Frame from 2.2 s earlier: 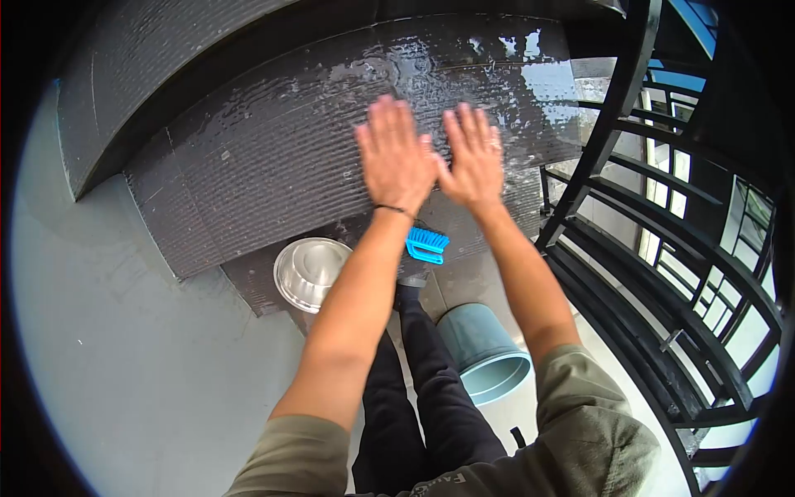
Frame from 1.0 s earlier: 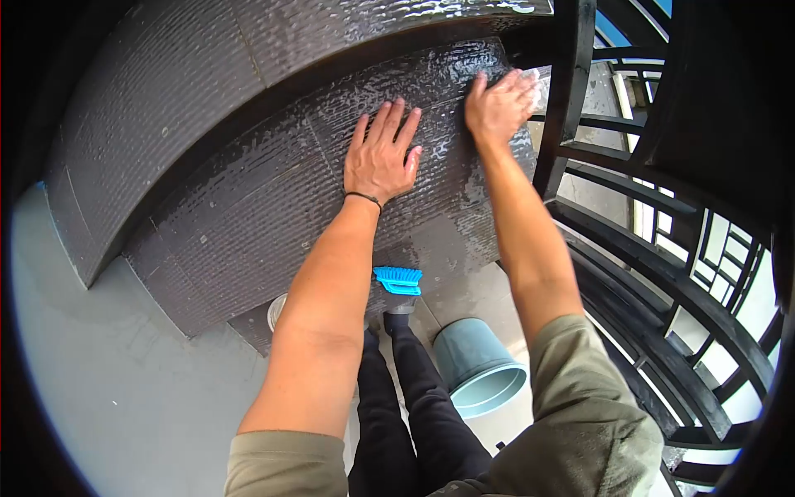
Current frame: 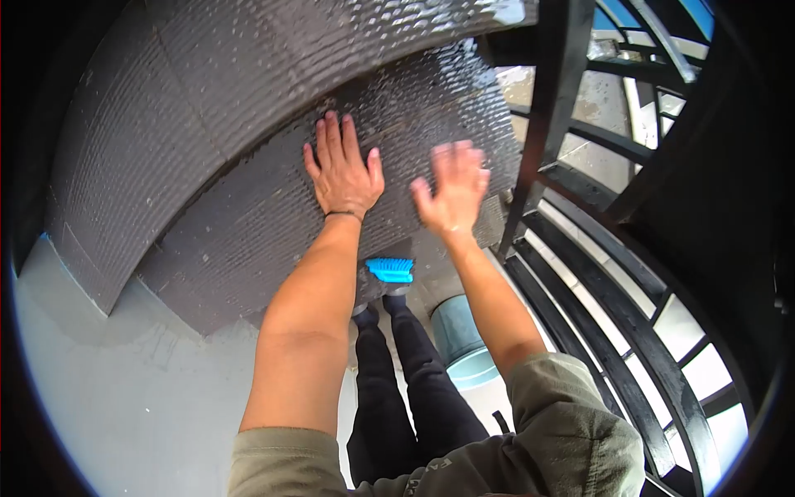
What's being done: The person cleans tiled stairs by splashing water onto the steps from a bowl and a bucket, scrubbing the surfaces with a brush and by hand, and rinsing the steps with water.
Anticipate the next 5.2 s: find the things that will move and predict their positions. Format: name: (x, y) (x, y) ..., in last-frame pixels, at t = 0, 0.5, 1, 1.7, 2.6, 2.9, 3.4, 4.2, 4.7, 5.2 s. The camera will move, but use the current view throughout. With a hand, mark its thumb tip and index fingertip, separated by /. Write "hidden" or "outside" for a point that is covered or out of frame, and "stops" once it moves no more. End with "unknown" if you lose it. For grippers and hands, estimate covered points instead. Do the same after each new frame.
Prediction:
stainless steel bowl: (286, 320) (286, 320) (286, 320) (319, 320) (358, 347) (416, 353) (491, 361) (478, 343) (506, 377) (412, 327)
left hand: (374, 151)/(347, 117) (386, 169)/(361, 130) (224, 299)/(201, 295) (282, 318)/(265, 312) (319, 344)/(312, 333) (372, 372)/(367, 355) (395, 435)/(410, 440) (401, 430)/(404, 432) (384, 435)/(389, 437) (350, 398)/(348, 391)
right hand: (421, 183)/(448, 146) (437, 175)/(485, 160) (448, 165)/(488, 156) (372, 296)/(386, 288) (376, 344)/(372, 321) (444, 364)/(444, 354) (506, 370)/(509, 367) (487, 357)/(488, 352) (516, 390)/(521, 378) (442, 340)/(432, 325)

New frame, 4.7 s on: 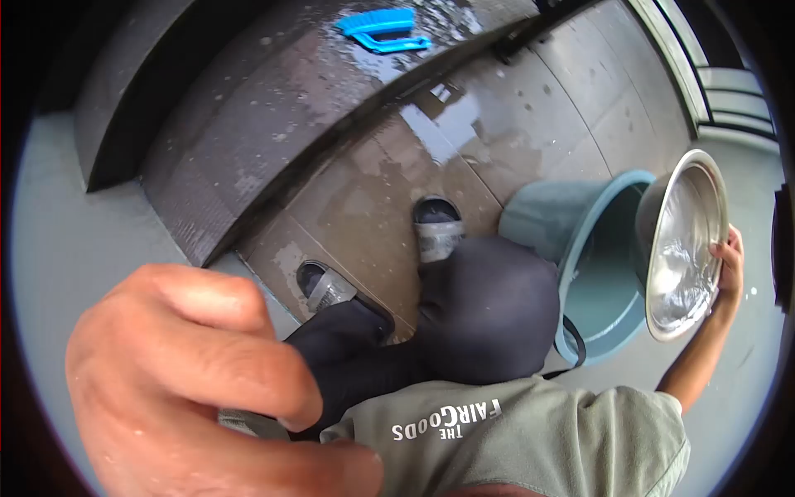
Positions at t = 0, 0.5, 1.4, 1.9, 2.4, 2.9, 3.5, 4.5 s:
stainless steel bowl: (683, 245) (424, 35) (237, 137) stops
blue scrub brush: (381, 30) (381, 30) (381, 30) (381, 30) (381, 30) (381, 30) (381, 30) outside
left hand: outside (234, 300)/(238, 278) (112, 164)/(98, 145) unknown
right hand: (718, 245)/(709, 220) (496, 0)/outside (276, 97)/(274, 92) (271, 92)/(289, 78) (274, 54)/(293, 39) unknown

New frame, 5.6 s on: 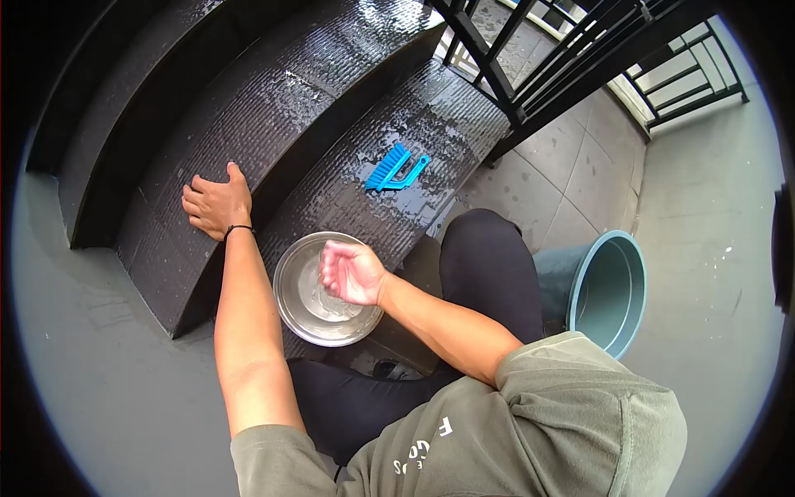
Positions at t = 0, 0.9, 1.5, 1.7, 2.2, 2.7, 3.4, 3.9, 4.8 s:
blue scrub brush: (396, 169) (396, 169) (393, 166) (394, 165) (483, 115) (481, 114) (479, 126) (473, 122) (499, 124)
left hand: (228, 164)/(192, 178) (224, 166)/(194, 180) (222, 167)/(192, 176) (218, 164)/(186, 175) (218, 164)/(185, 178) (216, 167)/(185, 181) (218, 163)/(190, 176) (443, 132)/(427, 136) (502, 112)/(491, 108)
right hand: (332, 245)/(332, 257) (322, 268)/(332, 262) (408, 189)/(417, 171) (403, 190)/(409, 176) (472, 125)/(487, 133) (473, 117)/(486, 127) (466, 131)/(480, 139) (458, 133)/(466, 133) (477, 209)/(499, 201)

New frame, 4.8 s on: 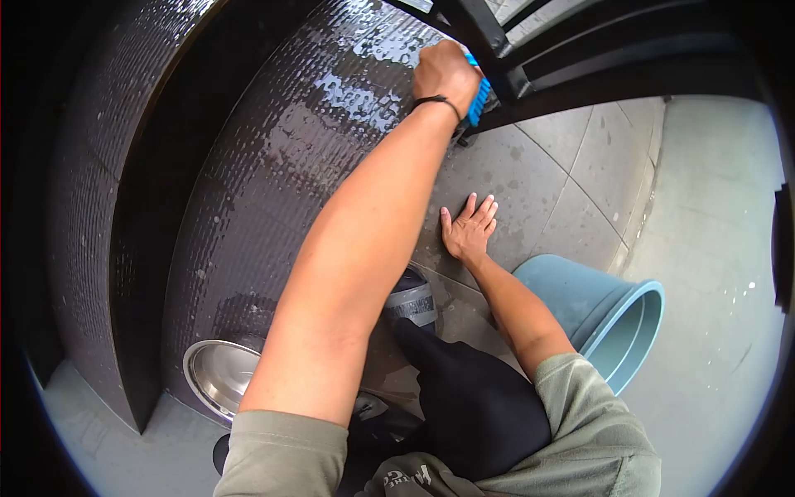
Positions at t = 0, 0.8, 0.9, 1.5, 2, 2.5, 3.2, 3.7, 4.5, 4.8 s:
blue scrub brush: (473, 89) (470, 99) (474, 91) (467, 102) (463, 105) (466, 91) (440, 154) (519, 221) (513, 155) (504, 141)
left hand: (479, 68)/(459, 61) (472, 79)/(456, 71) (473, 56)/(458, 51) (465, 75)/(446, 73) (463, 80)/(444, 75) (466, 70)/(447, 68) (420, 134)/(392, 141) (485, 216)/(469, 210) (385, 241)/(370, 214) (390, 246)/(377, 220)

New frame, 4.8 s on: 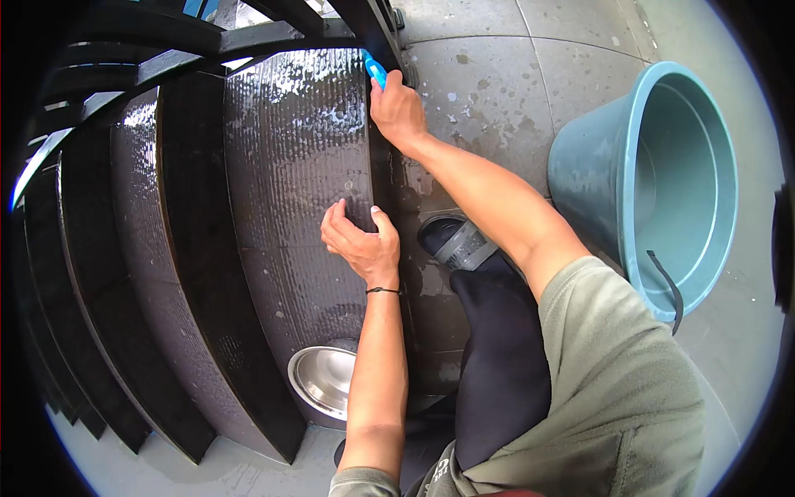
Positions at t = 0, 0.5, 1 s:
blue scrub brush: (376, 72) (386, 97) (386, 93)

